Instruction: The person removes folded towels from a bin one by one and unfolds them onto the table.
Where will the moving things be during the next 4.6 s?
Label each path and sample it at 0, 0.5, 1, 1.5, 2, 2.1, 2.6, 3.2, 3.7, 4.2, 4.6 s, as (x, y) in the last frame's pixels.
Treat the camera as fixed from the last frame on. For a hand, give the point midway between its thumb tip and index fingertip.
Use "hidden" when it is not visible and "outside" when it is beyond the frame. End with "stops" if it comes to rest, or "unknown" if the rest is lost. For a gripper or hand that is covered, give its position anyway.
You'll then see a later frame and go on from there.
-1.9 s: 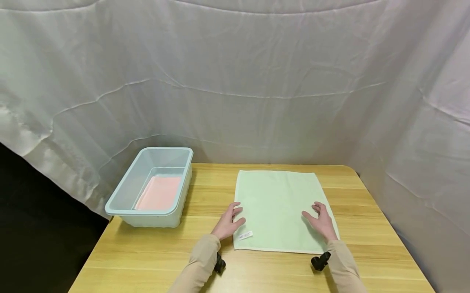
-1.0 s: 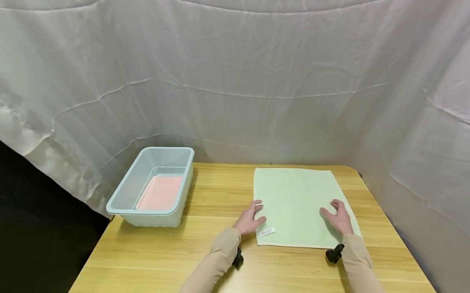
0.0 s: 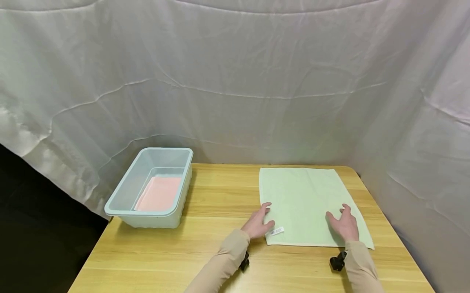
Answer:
light green towel: (309, 203) (318, 201) (324, 199) (328, 199) stops
left hand: (274, 212) (284, 211) (291, 208) (296, 209) (295, 209) (295, 209) (289, 205) (271, 199) (257, 191) (230, 181) (191, 175)
right hand: (338, 207) (349, 206) (358, 205) (360, 204) (361, 203) (360, 203) (354, 200) (341, 197) (332, 194) (319, 192) (313, 192)

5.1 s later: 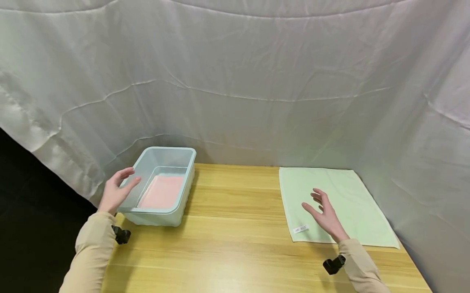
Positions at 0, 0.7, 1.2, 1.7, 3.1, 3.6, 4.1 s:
light blue plastic bin: (156, 187) (156, 187) (160, 187) (171, 187) (215, 198) (228, 204) (235, 208)
pink towel: (162, 194) (162, 194) (166, 193) (177, 192) (217, 203) (228, 210) (235, 216)

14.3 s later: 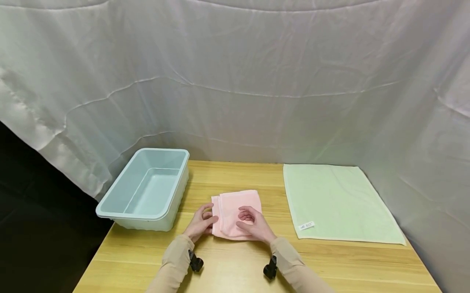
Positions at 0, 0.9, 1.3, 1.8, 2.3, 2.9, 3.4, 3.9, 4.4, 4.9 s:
left hand: (218, 211) (216, 214) (216, 214) (208, 211) (196, 210) (196, 208) (214, 206) (215, 208) stops
right hand: (238, 216) (227, 229) (226, 229) (242, 213) (275, 212) (286, 219) (270, 218) (270, 218) (268, 216) (265, 210)

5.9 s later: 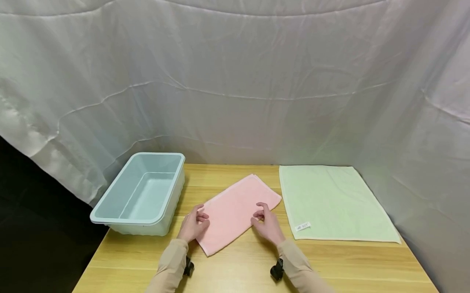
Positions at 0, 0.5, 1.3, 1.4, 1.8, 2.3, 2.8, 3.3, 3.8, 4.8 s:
left hand: (207, 214) (205, 214) (204, 220) (206, 222) (208, 226) (207, 227) (207, 229) (209, 230) (210, 233) (213, 235)
right hand: (256, 211) (255, 207) (254, 200) (253, 199) (252, 197) (235, 212) (225, 219) (223, 221) stops

